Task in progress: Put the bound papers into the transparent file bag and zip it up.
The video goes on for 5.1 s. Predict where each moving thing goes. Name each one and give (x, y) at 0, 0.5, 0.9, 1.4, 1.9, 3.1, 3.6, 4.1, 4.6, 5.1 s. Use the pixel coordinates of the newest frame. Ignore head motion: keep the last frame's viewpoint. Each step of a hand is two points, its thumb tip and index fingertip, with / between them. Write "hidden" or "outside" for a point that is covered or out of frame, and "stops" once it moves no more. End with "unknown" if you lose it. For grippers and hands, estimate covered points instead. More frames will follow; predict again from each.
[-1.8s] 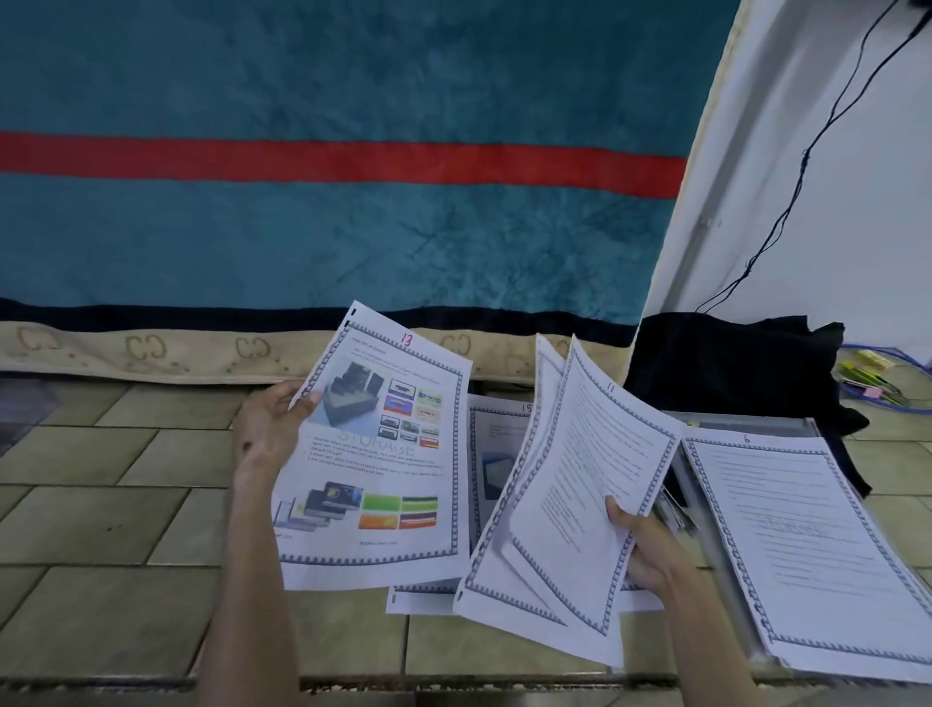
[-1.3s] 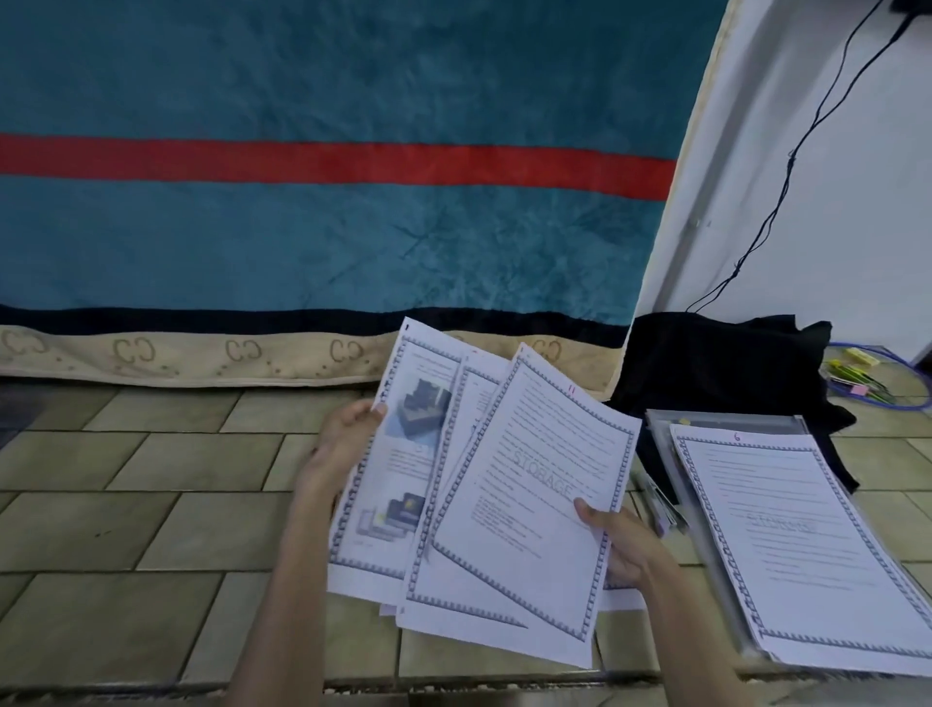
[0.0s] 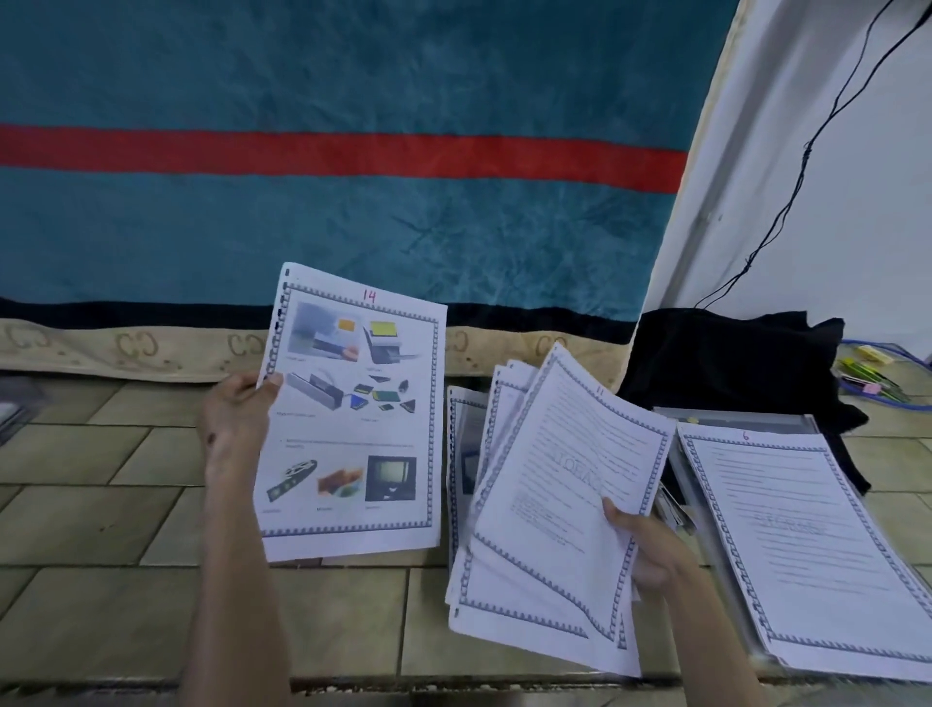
printed paper stack numbered 11: (568, 493) (521, 494) (519, 495) (536, 521) (547, 329) (501, 411) (498, 426) (507, 479) (500, 491) (508, 503)
illustrated sheet numbered 14: (354, 415) (404, 488) (406, 548) hidden hidden hidden hidden hidden hidden hidden
illustrated sheet numbered 15: (466, 459) (466, 459) (466, 459) (433, 598) (543, 169) hidden hidden hidden hidden hidden
small metal and purple stapler: (673, 507) (673, 507) (673, 507) (673, 507) (673, 507) (673, 507) (673, 507) (673, 507) (661, 477) (664, 437)
left hand: (279, 373)/(278, 372) (400, 444)/(409, 459) (456, 471)/(455, 452) (490, 495)/(458, 476) (473, 353)/(455, 331) (460, 452)/(452, 450) (465, 447)/(455, 442) (455, 396)/(466, 392) (472, 413)/(474, 408) (487, 424)/(489, 420)
right hand: (600, 505)/(580, 497) (550, 499)/(549, 484) (549, 483)/(554, 465) (570, 498)/(574, 488) (592, 355)/(605, 332) (525, 462)/(541, 440) (530, 466)/(545, 443) (561, 466)/(546, 452) (631, 454)/(647, 457) (677, 418)/(662, 418)

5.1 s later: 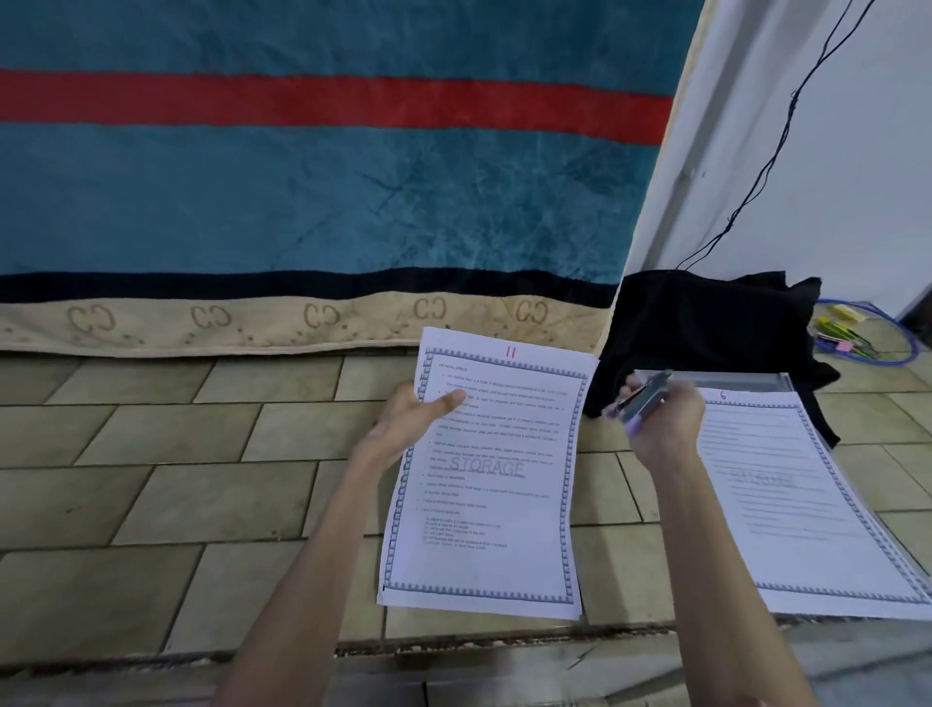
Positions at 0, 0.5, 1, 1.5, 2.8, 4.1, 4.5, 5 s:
printed paper stack numbered 11: (488, 469) (506, 484) (505, 492) (506, 500) (633, 453) (815, 413) (783, 365) (748, 370)
printed paper stack numbered 6: (769, 488) (769, 488) (769, 488) (769, 488) (769, 488) (861, 387) (887, 313) hidden
small metal and purple stapler: (644, 398) (539, 304) (515, 309) (502, 322) hidden (595, 457) stops
left hand: (465, 391)/(467, 387) (496, 396)/(501, 393) (508, 393)/(512, 398) (506, 405)/(510, 410) (582, 472)/(575, 458) (755, 429)/(729, 397) (711, 393)/(675, 355) (688, 387)/(660, 375)
right hand: (657, 379)/(642, 380) (578, 243)/(552, 276) (562, 257)/(513, 293) (536, 254)/(506, 300) (701, 453)/(705, 455) (848, 431)/(822, 425) (778, 405)/(797, 386) (758, 410)/(773, 393)

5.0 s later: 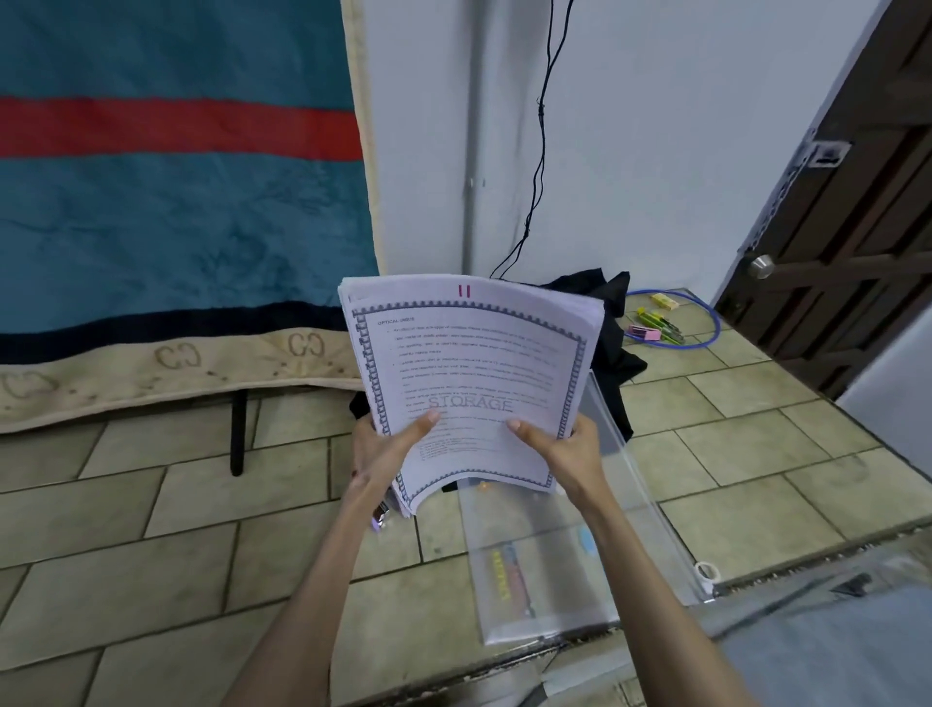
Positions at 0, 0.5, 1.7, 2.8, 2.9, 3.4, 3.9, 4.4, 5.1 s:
printed paper stack numbered 11: (470, 391) (369, 362) (160, 582) (142, 585) (142, 585) (142, 585) (142, 585) (159, 566) (209, 555)
transparent zip file bag with giraffe print: (561, 518) (561, 518) (530, 498) (303, 474) (186, 521) (15, 599) (0, 592) outside outside
left hand: (440, 412)/(421, 401) (330, 384)/(327, 383) (265, 482)/(238, 441) (229, 422)/(222, 406) (102, 459)/(105, 442) outside (186, 489)/(155, 465) (167, 517)/(153, 495) (158, 522)/(152, 511)
right hand: (510, 425)/(521, 406) (446, 366)/(460, 347) (456, 468)/(478, 449) (407, 451)/(398, 451) (313, 472)/(297, 472) (176, 533)/(199, 516) (300, 501)/(335, 485) (271, 508)/(273, 499) (298, 525)/(297, 513)

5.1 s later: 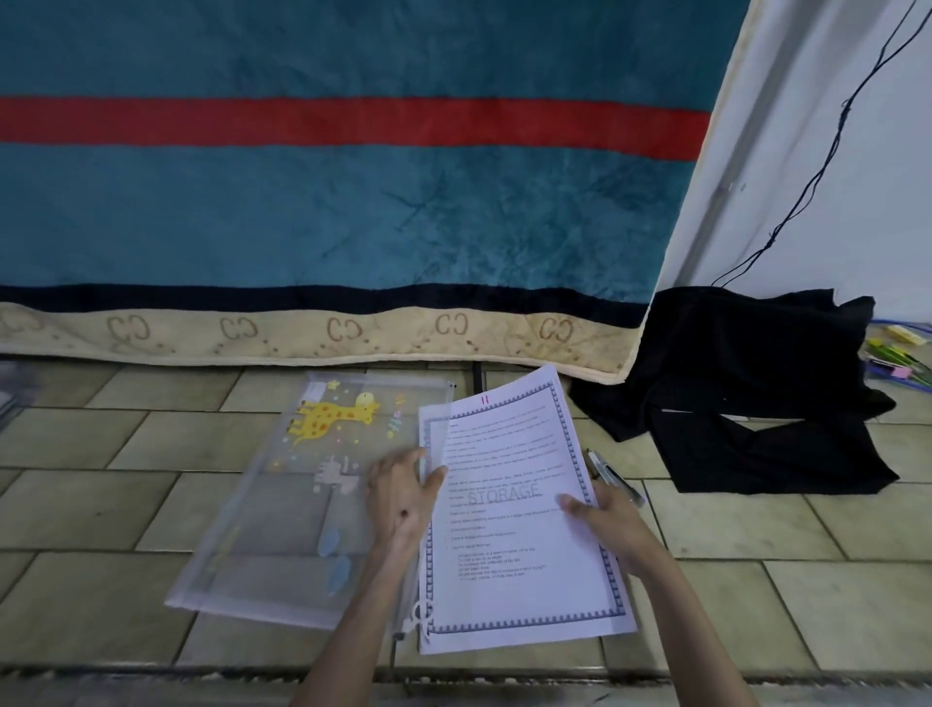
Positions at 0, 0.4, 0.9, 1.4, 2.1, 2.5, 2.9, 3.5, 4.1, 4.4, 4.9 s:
transparent zip file bag with giraffe print: (323, 488) (329, 488) (337, 491) (337, 494) (364, 490) (366, 490) (371, 490) (377, 494) (380, 490) (378, 486) (371, 493)
left hand: (438, 464)/(426, 454) (443, 473)/(404, 442) (430, 467)/(420, 471) (436, 485)/(419, 453) (453, 481)/(440, 442) (472, 506)/(446, 449) (463, 505)/(448, 452) (452, 490)/(456, 495) (466, 494)/(433, 442) (452, 486)/(431, 433) (464, 490)/(436, 438)
right hand: (559, 494)/(551, 483) (563, 497)/(552, 489) (564, 499)/(554, 489) (569, 465)/(572, 446) (454, 455)/(446, 453) (468, 478)/(456, 465) (470, 474)/(456, 466) (465, 485)/(456, 466) (462, 476)/(467, 473) (476, 472)/(467, 468) (450, 431)/(476, 442)

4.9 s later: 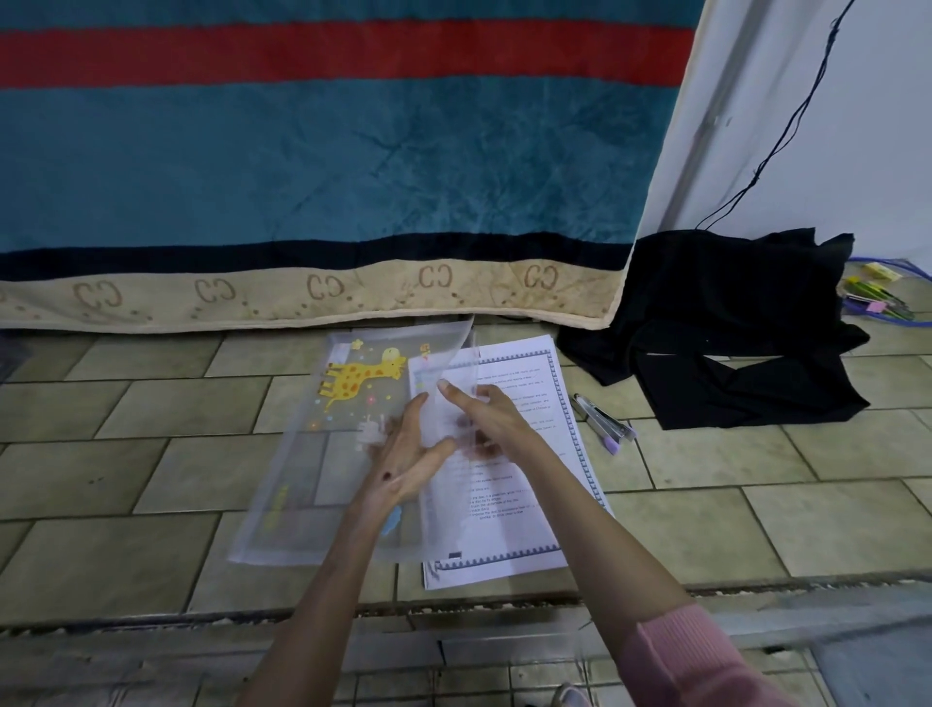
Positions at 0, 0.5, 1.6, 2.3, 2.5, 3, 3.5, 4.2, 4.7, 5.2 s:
printed paper stack numbered 11: (499, 452) (502, 453) (583, 439) (501, 437) (488, 418) (483, 425) (421, 442) (390, 458) (412, 359) (470, 379)
transparent zip file bag with giraffe print: (364, 445) (360, 449) (342, 437) (343, 445) (322, 453) (325, 446) (348, 464) (397, 465) (417, 358) (471, 375)
left hand: (455, 437)/(425, 389) (448, 442)/(427, 402) (390, 438)/(403, 400) (408, 443)/(426, 406) (403, 433)/(425, 400) (380, 450)/(399, 398) (437, 450)/(425, 417) (291, 426)/(302, 456) (318, 387)/(340, 390) (324, 302)/(310, 304)
right hand: (439, 380)/(466, 392) (548, 429)/(560, 437) (628, 435)/(618, 431) (535, 430)/(541, 428) (524, 430)/(526, 436) (522, 441)/(524, 439) (470, 426)/(466, 425) (493, 392)/(426, 442) (445, 342)/(467, 331) (482, 339)/(499, 328)

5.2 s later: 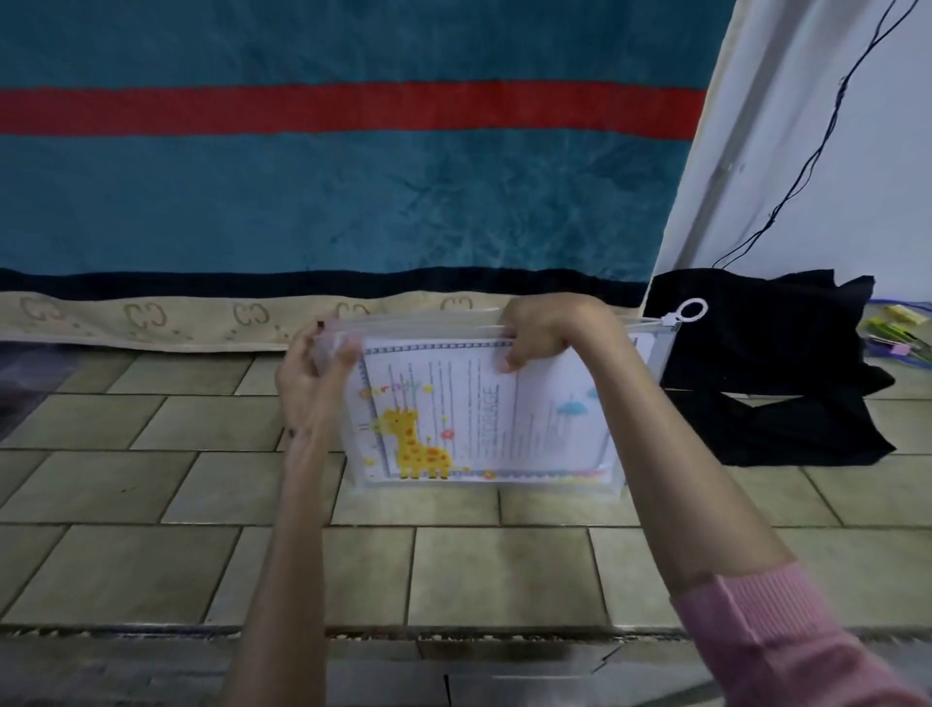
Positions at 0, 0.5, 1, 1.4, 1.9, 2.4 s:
left hand: (354, 329)/(340, 329) (369, 325)/(363, 331) (407, 258)/(395, 239) (713, 326)/(703, 304) (569, 284)/(558, 285) (321, 303)/(322, 297)
right hand: (500, 368)/(517, 358) (678, 325)/(675, 313) (674, 321)/(653, 316) (674, 327)/(667, 320) stops

